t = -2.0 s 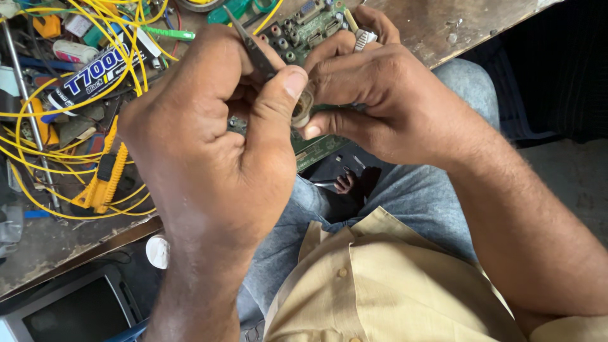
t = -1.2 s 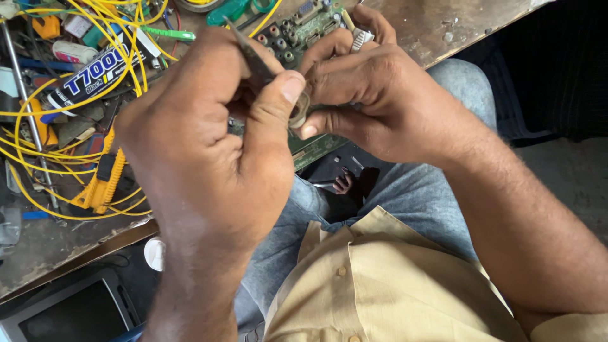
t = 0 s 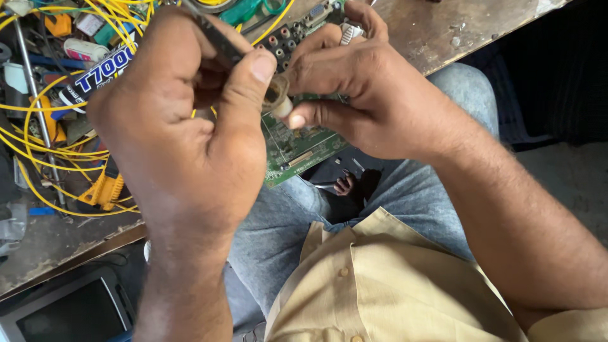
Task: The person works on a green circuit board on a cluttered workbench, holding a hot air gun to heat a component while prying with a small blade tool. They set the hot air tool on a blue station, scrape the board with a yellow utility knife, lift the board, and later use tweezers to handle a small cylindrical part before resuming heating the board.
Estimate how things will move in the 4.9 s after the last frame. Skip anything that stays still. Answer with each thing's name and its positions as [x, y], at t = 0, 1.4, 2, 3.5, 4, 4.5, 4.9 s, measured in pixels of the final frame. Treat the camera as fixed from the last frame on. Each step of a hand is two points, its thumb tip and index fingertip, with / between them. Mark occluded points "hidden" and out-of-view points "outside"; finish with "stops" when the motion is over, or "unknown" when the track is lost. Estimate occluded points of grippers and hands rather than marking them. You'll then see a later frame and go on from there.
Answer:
metal tweezers: [228, 49] [271, 26] [276, 26] [273, 52] [153, 45] [80, 233] [114, 275]
small amber flux syringe tube: [276, 98] [302, 80] [305, 81] [303, 98] [324, 74] outside [275, 57]
left hand: [251, 63]/[247, 75] [294, 37]/[280, 53] [299, 36]/[282, 53] [303, 58]/[279, 71] [229, 45]/[211, 42] [80, 237]/[77, 216] [141, 249]/[140, 240]
right hand: [287, 129]/[294, 118] [307, 114]/[322, 101] [309, 117]/[322, 103] [313, 120]/[302, 105] [333, 110]/[349, 97] outside [287, 80]/[275, 46]

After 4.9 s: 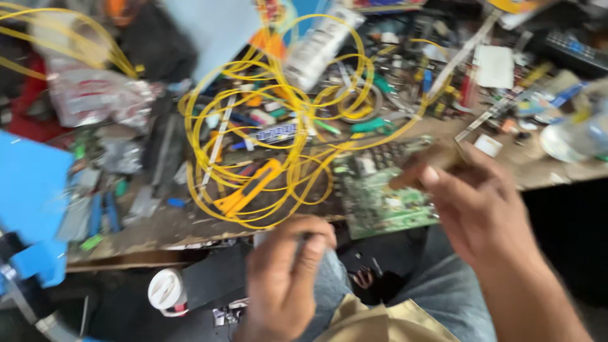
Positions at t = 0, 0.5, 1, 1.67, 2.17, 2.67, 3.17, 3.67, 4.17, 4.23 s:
small amber flux syringe tube: [426, 165] [450, 233] [423, 276] [516, 254] [563, 281] [483, 255] [439, 262] [421, 263] [394, 252] [394, 252]
left hand: [320, 239]/[323, 233] [165, 229]/[155, 220] [286, 249]/[293, 240] [377, 228]/[373, 213] [555, 210]/[570, 189] [276, 242]/[280, 229] [206, 225]/[194, 213] [246, 208]/[251, 187] [355, 259]/[359, 237] [357, 258]/[362, 237]
right hand: [433, 177]/[423, 160] [471, 245]/[474, 238] [430, 295]/[427, 271] [511, 271]/[510, 257] [549, 292]/[536, 278] [467, 241]/[465, 259] [440, 245]/[434, 251] [441, 273]/[439, 258] [406, 277]/[404, 251] [406, 276]/[404, 251]

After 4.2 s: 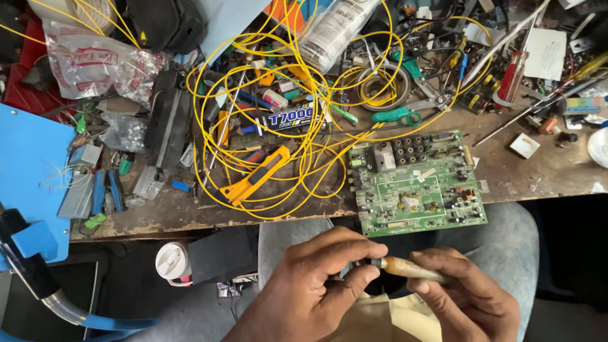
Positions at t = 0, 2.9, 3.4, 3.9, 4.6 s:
small amber flux syringe tube: [414, 270] hidden hidden [94, 131] [94, 131]
black hot air gun with blue hose: [23, 258] outside [408, 338] [434, 235] [403, 239]
left hand: [373, 273]/[380, 251] outside/[340, 338] [358, 334]/[352, 293] [361, 281]/[361, 279] outside
right hand: [420, 287]/[420, 261] [421, 292]/[417, 281] outside [435, 274]/[422, 217] [398, 257]/[391, 221]

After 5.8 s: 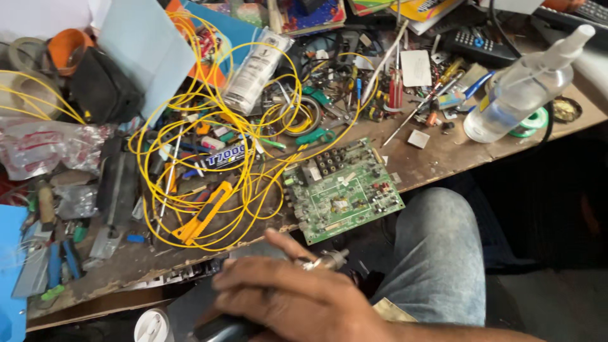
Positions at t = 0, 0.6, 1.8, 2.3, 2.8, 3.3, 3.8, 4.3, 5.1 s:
metal tweezers: hidden hidden [397, 230] [431, 289] [441, 242] [464, 225] [419, 210] [402, 204] [394, 207]
black hot air gun with blue hose: [237, 325] [268, 289] [244, 240] [284, 218] [289, 216] [291, 214] [288, 217] [273, 219] [242, 228]
green circuit board: [341, 191] [341, 191] [341, 191] [341, 191] [341, 191] [341, 191] [341, 191] [323, 158] [309, 157]
left hand: [302, 297]/[283, 268] [302, 271]/[282, 250] [287, 229]/[267, 213] [318, 206]/[297, 188] [322, 202]/[300, 186] [324, 199]/[301, 187] [319, 206]/[297, 191] [306, 205]/[280, 189] [277, 218]/[246, 199]
right hand: [245, 331]/[220, 294] [423, 203]/[419, 206] [397, 222]/[386, 224] [434, 285]/[422, 273] [453, 255]/[437, 244] [431, 224]/[431, 208] [407, 214]/[398, 214] [381, 206]/[374, 217] [365, 209]/[365, 220]

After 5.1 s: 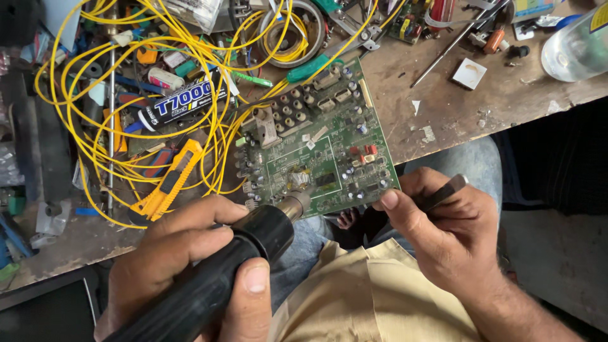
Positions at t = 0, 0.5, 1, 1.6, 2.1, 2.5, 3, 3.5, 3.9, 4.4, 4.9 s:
metal tweezers: [432, 199] [418, 212] [414, 216] [414, 218] [415, 220] [420, 214] [432, 210] [484, 197] [463, 197] [444, 197] [436, 193]
black hot air gun with blue hose: [201, 290] [166, 313] [154, 312] [155, 309] [159, 310] [148, 294] [244, 249] [263, 237] [257, 235] [251, 236] [256, 231]
left hand: [261, 256]/[207, 231] [244, 271]/[178, 250] [235, 262]/[177, 241] [229, 259]/[174, 241] [245, 259]/[192, 238] [240, 247]/[197, 222] [302, 225]/[276, 206] [319, 213]/[291, 191] [316, 210]/[281, 185] stops
right hand: [390, 200]/[388, 212] [371, 209]/[379, 223] [368, 212]/[381, 230] [367, 212]/[380, 228] [373, 214]/[381, 228] [387, 213]/[388, 225] [431, 201]/[412, 196] [464, 205]/[458, 189] [462, 204]/[454, 204] [435, 201]/[433, 191] [429, 198]/[428, 189]

